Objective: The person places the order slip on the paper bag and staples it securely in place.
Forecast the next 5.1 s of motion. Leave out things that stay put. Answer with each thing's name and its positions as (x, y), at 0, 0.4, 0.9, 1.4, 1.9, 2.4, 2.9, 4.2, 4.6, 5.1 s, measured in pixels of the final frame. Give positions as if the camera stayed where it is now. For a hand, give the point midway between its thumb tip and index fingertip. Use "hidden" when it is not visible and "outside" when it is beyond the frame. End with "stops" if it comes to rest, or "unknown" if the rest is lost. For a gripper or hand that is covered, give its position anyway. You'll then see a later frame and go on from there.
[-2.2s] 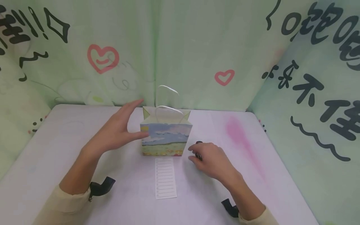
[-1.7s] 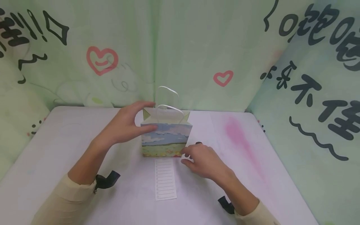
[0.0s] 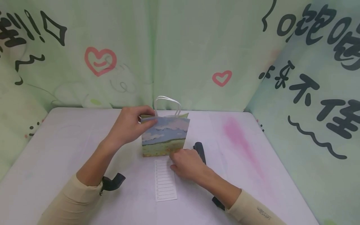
white order slip: (165, 179) (165, 179) (165, 179) (164, 178) (164, 178) (162, 179) (163, 181) (166, 155) (165, 146) (163, 140)
right hand: (177, 161) (178, 162) (176, 161) (176, 158) (174, 155) (175, 155) (173, 159) (177, 145) (177, 136) (177, 128)

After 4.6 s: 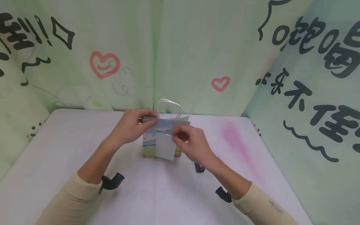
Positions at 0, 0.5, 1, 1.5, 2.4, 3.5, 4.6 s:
white order slip: (165, 146) (164, 140) (164, 137) stops
right hand: (177, 138) (177, 130) (177, 126) (177, 125) (180, 122) (198, 136) (203, 154)

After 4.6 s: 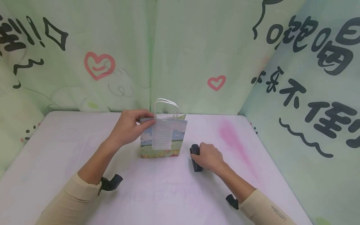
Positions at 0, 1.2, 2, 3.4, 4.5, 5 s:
black stapler: (196, 158) (196, 137) (199, 129) (194, 103) (185, 101) (183, 100)
right hand: (201, 153) (201, 132) (203, 120) (201, 100) (191, 96) (190, 94)

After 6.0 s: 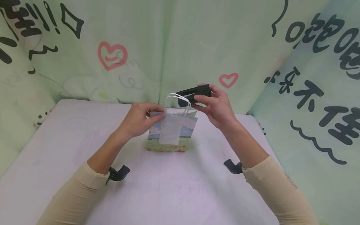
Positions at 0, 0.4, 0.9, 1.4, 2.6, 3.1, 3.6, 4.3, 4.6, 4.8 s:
black stapler: (193, 96) (194, 96) (188, 99) (183, 100) (180, 104) stops
right hand: (202, 90) (201, 91) (193, 93) (185, 97) (182, 102) (180, 99) (182, 102) (182, 108) stops

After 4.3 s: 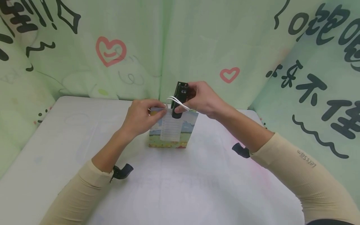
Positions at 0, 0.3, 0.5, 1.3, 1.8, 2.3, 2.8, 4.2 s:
black stapler: (179, 100) (179, 99) (179, 99) (179, 99) (179, 99) (179, 100) (182, 94) (207, 102)
right hand: (182, 104) (181, 102) (181, 102) (179, 104) (179, 104) (179, 103) (182, 94) (214, 100)

